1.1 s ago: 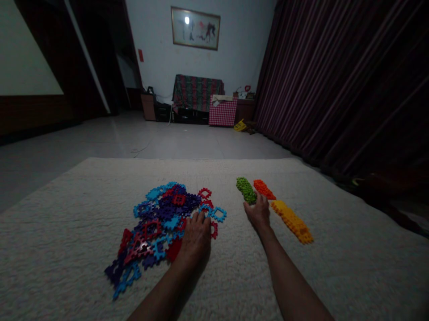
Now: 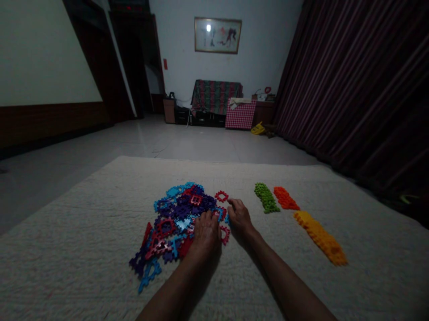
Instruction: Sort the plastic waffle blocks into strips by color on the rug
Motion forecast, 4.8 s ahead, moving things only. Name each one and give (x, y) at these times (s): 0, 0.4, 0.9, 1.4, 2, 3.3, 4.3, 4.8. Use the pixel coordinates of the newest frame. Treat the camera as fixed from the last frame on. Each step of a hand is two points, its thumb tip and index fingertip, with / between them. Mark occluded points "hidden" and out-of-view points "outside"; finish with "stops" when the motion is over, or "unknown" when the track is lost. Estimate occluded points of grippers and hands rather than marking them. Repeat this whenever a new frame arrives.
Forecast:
red open-frame waffle block: (221, 196) (222, 196) (244, 211) (258, 222) (280, 227) (282, 229) (282, 229) hidden
red open-frame waffle block: (224, 235) (224, 235) (224, 235) (224, 235) (224, 235) (224, 236) (250, 235) (269, 221)
left hand: (215, 227)/(217, 217) (216, 226)/(216, 216) (216, 226)/(216, 217) (217, 225)/(217, 218) (217, 240)/(219, 232) (219, 237)/(219, 233) (218, 237)/(220, 237) (218, 237)/(220, 237)
right hand: (230, 206)/(225, 200) (220, 199)/(225, 197) (243, 215)/(246, 215) (253, 224)/(258, 220) (278, 230)/(279, 217) (232, 248)/(221, 236) (250, 231)/(252, 226) (263, 221)/(268, 216)

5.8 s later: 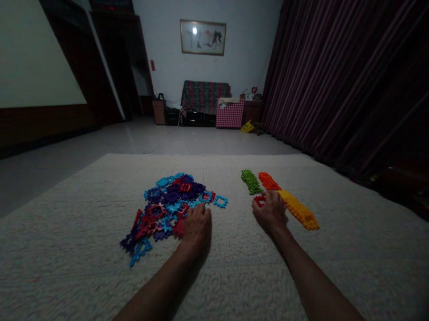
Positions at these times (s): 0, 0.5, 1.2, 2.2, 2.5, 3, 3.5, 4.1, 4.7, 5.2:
red open-frame waffle block: (156, 211) (201, 214) (204, 217) (216, 215) (226, 215) (227, 217) (226, 217) (263, 201) stops
solid red waffle block: (180, 228) (180, 228) (191, 244) (202, 233) (204, 233) (204, 232) (204, 233) (206, 231) stops
left hand: (206, 217)/(209, 218) (191, 205)/(194, 203) (194, 226)/(190, 225) (203, 221)/(205, 220) (202, 221)/(205, 219) (203, 221)/(206, 219) (203, 221)/(206, 219) (202, 221)/(205, 219) (202, 221)/(206, 219) (200, 219)/(204, 216)
right hand: (256, 200)/(258, 195) (228, 218)/(222, 213) (228, 215)/(223, 211) (221, 217)/(215, 217) (230, 209)/(223, 206) (225, 211)/(234, 206) (222, 217)/(226, 205) (262, 199)/(269, 191) (258, 199)/(264, 193) (258, 202)/(264, 193)

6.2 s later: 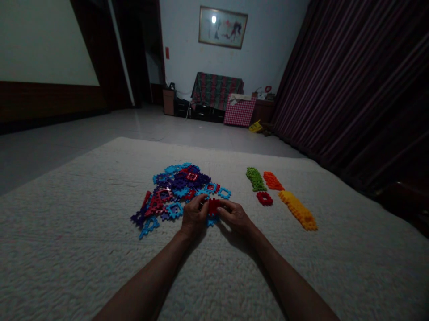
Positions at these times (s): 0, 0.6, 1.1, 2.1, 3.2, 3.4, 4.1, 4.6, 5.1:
solid red waffle block: (214, 207) (225, 206) (225, 206) (259, 192) (265, 197) stops
left hand: (207, 202)/(209, 197) (214, 217)/(216, 206) (209, 210)/(213, 203) (209, 210)/(213, 203) (212, 214)/(214, 199) (211, 212)/(213, 200) (208, 208)/(209, 200) stops
right hand: (217, 209)/(212, 203) (228, 208)/(227, 205) (229, 210)/(227, 206) (255, 195)/(259, 186) (236, 204)/(231, 199) (235, 205)/(230, 199) (229, 207)/(225, 198) (226, 206)/(226, 194) (229, 202)/(225, 197)

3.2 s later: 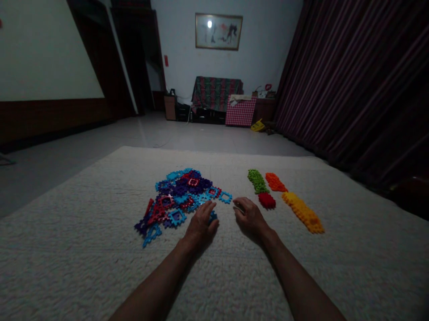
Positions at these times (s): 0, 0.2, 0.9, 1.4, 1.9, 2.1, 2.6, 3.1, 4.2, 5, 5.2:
light blue open-frame waffle block: (225, 197) (225, 197) (225, 197) (224, 197) (221, 199) (221, 200) (218, 205) (218, 205) (220, 207) hidden hidden
left hand: (213, 219)/(215, 204) (213, 217)/(214, 205) (209, 214)/(210, 205) (210, 214)/(211, 207) (209, 215)/(211, 208) (210, 215)/(212, 209) (209, 214)/(212, 208) (207, 214)/(213, 205) (187, 192)/(187, 186) (191, 178)/(194, 177) (193, 182)/(195, 180)
right hand: (238, 208)/(232, 203) (237, 209)/(231, 204) (231, 212)/(226, 202) (228, 211)/(227, 199) (230, 206)/(227, 201) (228, 210)/(225, 200) (229, 208)/(225, 208) (230, 207)/(225, 206) (230, 205)/(224, 203) (218, 192)/(216, 193) (218, 192)/(216, 193)

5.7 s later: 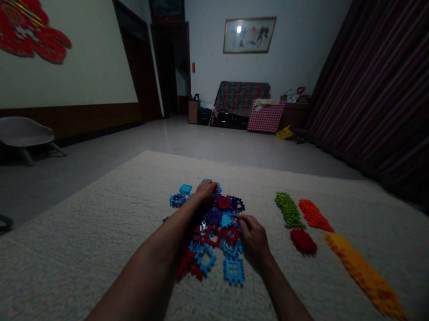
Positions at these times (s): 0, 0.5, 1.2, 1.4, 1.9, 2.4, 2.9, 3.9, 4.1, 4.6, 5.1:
solid red waffle block: (215, 189) (213, 191) (234, 214) stops
solid red waffle block: hidden hidden hidden hidden (202, 193) (229, 235) (228, 235) (240, 236) stops
red lattice waffle block: (231, 235) (231, 235) (231, 235) (231, 235) (231, 235) hidden hidden (257, 237) (257, 235) (288, 227) (302, 240)
left hand: (213, 193)/(217, 189) (213, 198)/(217, 191) (206, 204)/(204, 204) (206, 204)/(204, 205) (200, 193)/(202, 191) (219, 225)/(225, 224) stops

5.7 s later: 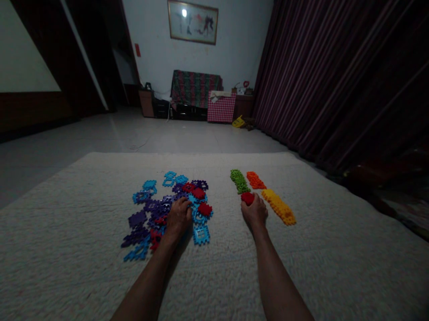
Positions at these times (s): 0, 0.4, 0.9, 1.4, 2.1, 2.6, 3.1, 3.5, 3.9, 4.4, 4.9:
solid red waffle block: (198, 193) (198, 193) (198, 193) (198, 193) (198, 193) (198, 193) (198, 193) (198, 193) (198, 193) (200, 192) (222, 214)
solid red waffle block: (205, 210) (205, 210) (204, 209) (221, 206) (222, 204) (250, 196) stops
left hand: (187, 207)/(193, 205) (188, 207)/(193, 205) (188, 207)/(193, 205) (188, 207)/(193, 205) (188, 207)/(193, 205) (188, 207)/(193, 205) (188, 207)/(193, 205) (188, 207)/(193, 205) (183, 204)/(192, 201) (185, 205)/(192, 202) (210, 239)/(212, 229)
right hand: (245, 201)/(253, 194) (245, 202)/(254, 194) (205, 211)/(205, 202) (222, 207)/(220, 196) (219, 205)/(222, 198) (249, 196)/(253, 189) (244, 200)/(255, 190) (244, 199)/(254, 189) (215, 201)/(213, 192) (200, 196)/(201, 188) (223, 219)/(221, 210)

